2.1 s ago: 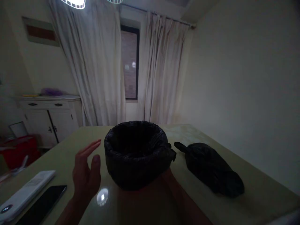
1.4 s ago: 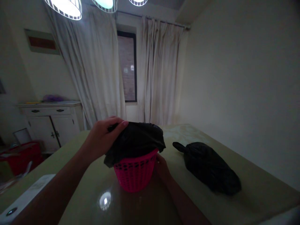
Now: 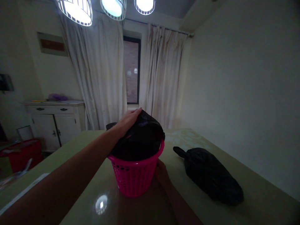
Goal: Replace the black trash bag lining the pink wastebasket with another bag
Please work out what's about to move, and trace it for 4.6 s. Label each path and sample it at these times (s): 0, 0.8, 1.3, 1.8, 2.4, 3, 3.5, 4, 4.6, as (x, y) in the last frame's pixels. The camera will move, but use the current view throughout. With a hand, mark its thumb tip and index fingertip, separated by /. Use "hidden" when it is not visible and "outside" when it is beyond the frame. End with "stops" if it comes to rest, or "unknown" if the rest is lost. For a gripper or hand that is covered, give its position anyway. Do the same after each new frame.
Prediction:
empty black trash bag: (137, 137) hidden hidden hidden (71, 159) stops
black trash bag with contents: (211, 174) (211, 174) (211, 174) (211, 174) (211, 174) (220, 165) (163, 114) (133, 137) (136, 148)
right hand: (151, 161)/(148, 161) (150, 160)/(147, 163) (151, 160)/(147, 162) (150, 161)/(147, 162) (168, 156)/(169, 151) (218, 149)/(222, 143) (174, 84)/(179, 79) (124, 122)/(122, 115) (135, 146)/(125, 135)

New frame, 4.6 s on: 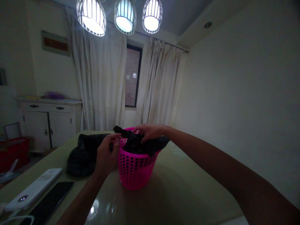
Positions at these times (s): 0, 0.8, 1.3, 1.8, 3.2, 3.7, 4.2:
black trash bag with contents: (143, 144) (140, 145) (140, 144) (135, 139) (134, 164) (136, 160) (133, 159)
left hand: (118, 140)/(120, 137) (132, 133)/(128, 132) (129, 131)/(124, 131) (110, 126)/(107, 125) (102, 167)/(100, 165) unknown
right hand: (141, 143)/(132, 134) (140, 139)/(135, 135) (143, 136)/(141, 133) (155, 133)/(152, 133) (171, 162)/(172, 168) (164, 149)/(163, 147) (158, 150)/(157, 147)

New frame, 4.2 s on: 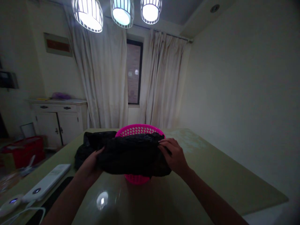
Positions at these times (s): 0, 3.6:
left hand: (108, 149)/(112, 143) (105, 158)/(105, 141)
right hand: (160, 147)/(159, 144) (172, 145)/(167, 133)

